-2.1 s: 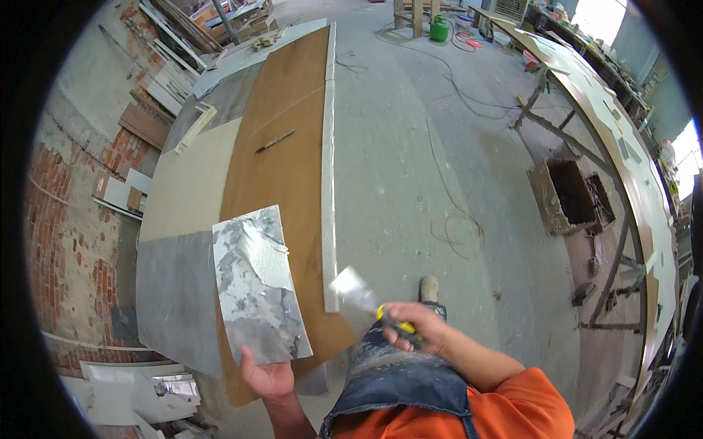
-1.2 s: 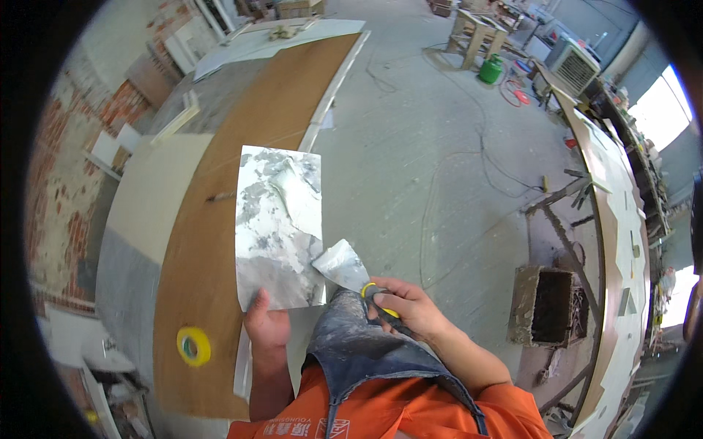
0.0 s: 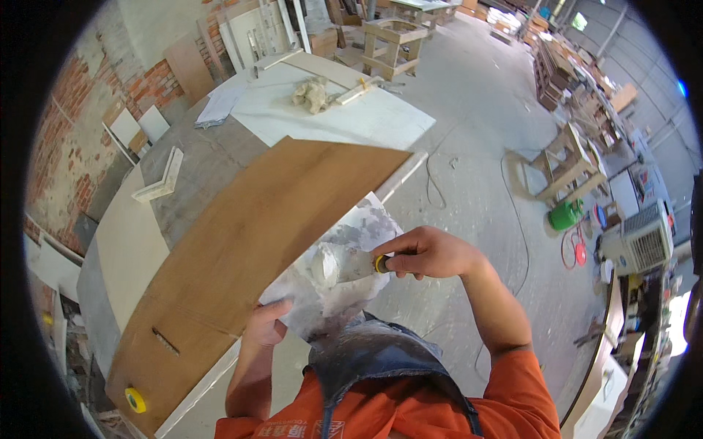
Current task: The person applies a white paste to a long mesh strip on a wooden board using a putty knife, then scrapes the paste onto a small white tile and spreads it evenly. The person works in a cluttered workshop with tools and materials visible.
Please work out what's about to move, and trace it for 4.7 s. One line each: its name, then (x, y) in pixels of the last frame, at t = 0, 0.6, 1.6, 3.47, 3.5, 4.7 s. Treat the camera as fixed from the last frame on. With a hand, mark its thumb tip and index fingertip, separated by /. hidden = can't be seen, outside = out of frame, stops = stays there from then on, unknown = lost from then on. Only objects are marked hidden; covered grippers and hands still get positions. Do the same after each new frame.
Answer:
mottled grey mixing tile with paste: (335, 267) (296, 163) (248, 132) (236, 139) stops
putty knife with yellow and black handle: (376, 263) (345, 203) (273, 112) stops
wood-grain board section with mesh edge strip: (269, 214) (269, 214) (269, 214) (235, 262) stops
left hand: (285, 303)/(283, 274) (277, 200)/(281, 191) (246, 152)/(248, 153) (250, 336)/(247, 335) stops
right hand: (395, 267)/(376, 255) (358, 176)/(341, 163) (444, 167)/(440, 166) (386, 208)/(384, 214) stops

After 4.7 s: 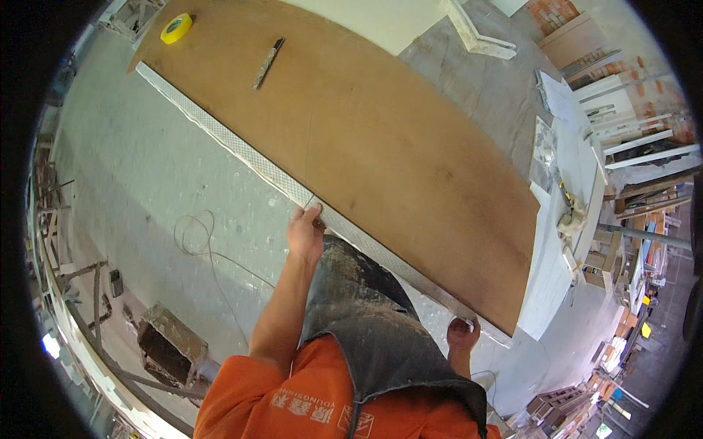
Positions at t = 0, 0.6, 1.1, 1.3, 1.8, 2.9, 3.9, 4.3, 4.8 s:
left hand: (317, 206)/(316, 198) (318, 207)/(320, 202) (317, 218)/(315, 205) (316, 220)/(314, 205) (314, 222)/(315, 207) (310, 211)/(309, 209) (309, 196)/(301, 180) (345, 137)/(356, 120) (344, 134)/(355, 120)

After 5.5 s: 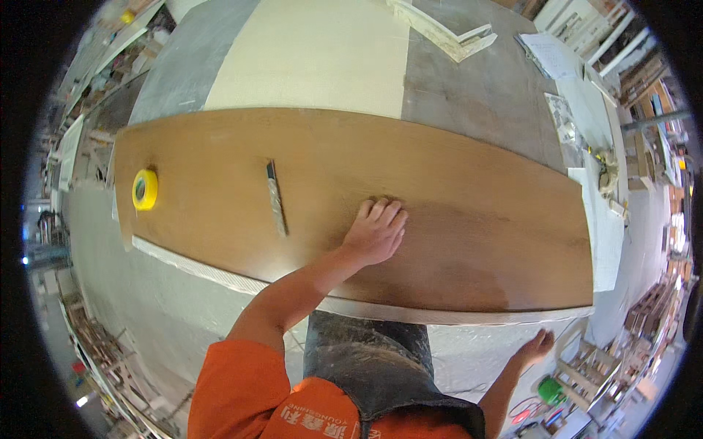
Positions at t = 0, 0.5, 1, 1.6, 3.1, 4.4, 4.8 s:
wood-grain board section with mesh edge strip: (467, 214) (459, 231) (448, 233) (446, 233) (566, 192) stops
left hand: (395, 227)/(398, 208) (310, 117)/(319, 109) (308, 117)/(319, 112) (307, 115)/(319, 110) (308, 116)/(318, 110) (406, 215)/(424, 194) (473, 354)/(493, 345)
right hand: (541, 326)/(547, 327) (394, 149)/(407, 131) (379, 131)/(388, 120) (379, 131)/(387, 119) (373, 187)/(394, 164) (349, 392)/(354, 383) (366, 424)/(370, 417)

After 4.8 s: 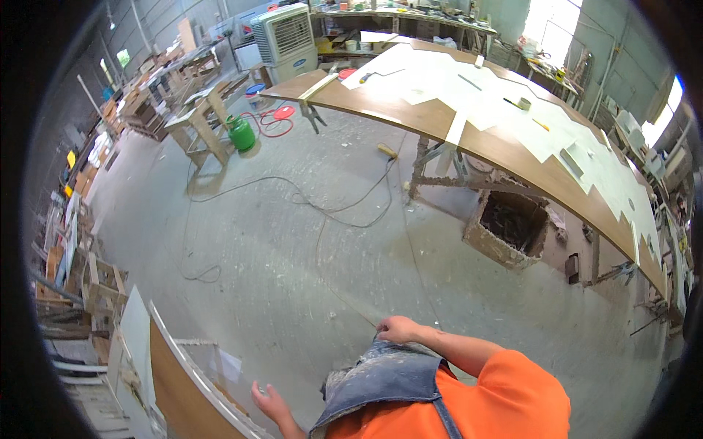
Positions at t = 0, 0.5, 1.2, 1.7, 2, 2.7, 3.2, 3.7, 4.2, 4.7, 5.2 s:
small white tile: (379, 79) (379, 79) (379, 79) (388, 76) (390, 66) (216, 85) (189, 116) (211, 88) (263, 57) (309, 32) (344, 27)
putty knife with blue handle: (366, 77) (366, 77) (374, 72) (398, 76) (401, 74) (261, 78) (220, 94) (240, 69) (281, 51) (327, 33) (359, 26)
left hand: (268, 388)/(254, 383) (259, 276)/(252, 270) (341, 71)/(342, 67) (371, 79)/(367, 78) (376, 69)/(377, 72) (200, 97)/(207, 97) (177, 124)/(183, 127) (200, 94)/(206, 95) (254, 61)/(260, 63) (299, 33)/(306, 37) (337, 27)/(342, 31)
right hand: (379, 337)/(377, 328) (352, 208)/(354, 206) (359, 85)/(374, 82) (391, 84)/(390, 85) (391, 83)/(391, 83) (271, 85)/(266, 90) (227, 104)/(229, 101) (241, 78)/(245, 78) (278, 59)/(282, 60) (324, 39)/(325, 41) (359, 31)/(358, 32)

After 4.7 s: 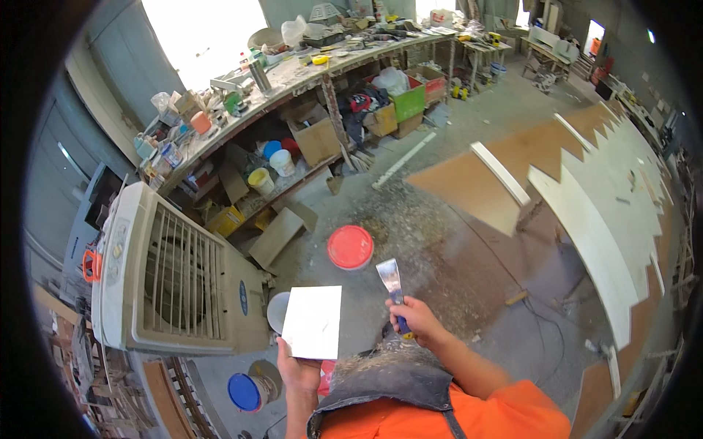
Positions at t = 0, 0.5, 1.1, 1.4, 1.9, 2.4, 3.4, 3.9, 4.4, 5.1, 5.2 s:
small white tile: (312, 322) (298, 183) (397, 96) (438, 78) (494, 87) (513, 76) (498, 53) (496, 48) (495, 42) (485, 47) (485, 48)
putty knife with blue handle: (397, 296) (369, 179) (431, 97) (453, 69) (504, 80) hidden hidden hidden hidden (507, 48) (506, 50)
putty knife with blue handle and yellow tip: hidden hidden hidden hidden (427, 34) (427, 34) (427, 36) (461, 23) (484, 41) (481, 49) (482, 50)
left hand: (275, 338)/(294, 323) (278, 196)/(292, 196) (378, 88)/(389, 98) (411, 69)/(415, 76) (418, 32)/(409, 28) (407, 35)/(397, 29) (423, 36)/(421, 35) (466, 27)/(464, 28) (489, 42)/(488, 43) (486, 55)/(484, 54) (487, 56)/(484, 56)
right hand: (391, 309)/(387, 305) (371, 182)/(364, 185) (405, 108)/(399, 107) (446, 76)/(436, 74) (502, 86)/(495, 84) (517, 73)/(511, 73) (499, 49)/(494, 51) (496, 44)/(491, 45) (493, 43)/(489, 44) (505, 49)/(506, 50) (506, 51)/(508, 51)

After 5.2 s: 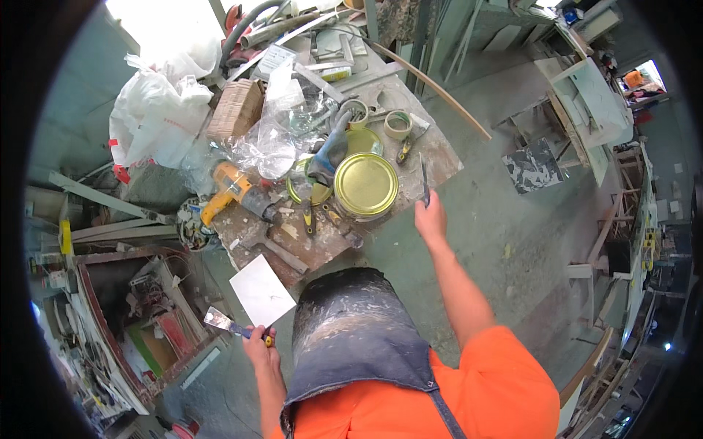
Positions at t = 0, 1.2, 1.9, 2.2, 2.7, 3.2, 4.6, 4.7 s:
small white tile: (263, 292) (282, 264) (275, 270) (275, 275) (276, 275) (274, 279) stops
putty knife with blue handle and yellow tip: (237, 328) (305, 295) (302, 295) (307, 295) (308, 296) (308, 295) (305, 302) (307, 303)
wide crusted grey scraper: (271, 245) (290, 276) (286, 270) (283, 269) (281, 272) (280, 267) (238, 279) (249, 282)
left hand: (261, 327)/(252, 326) (306, 285)/(306, 281) (303, 282)/(303, 278) (309, 282)/(309, 278) (308, 281)/(309, 278) (307, 280)/(309, 277) (308, 294)/(310, 291) (309, 295)/(312, 293)
right hand: (417, 201)/(429, 191) (335, 285)/(324, 265) (334, 273)/(311, 263) (331, 268)/(309, 261) (327, 283)/(308, 269) (327, 257)/(303, 257) (279, 275)/(262, 266) (292, 280)/(275, 271)

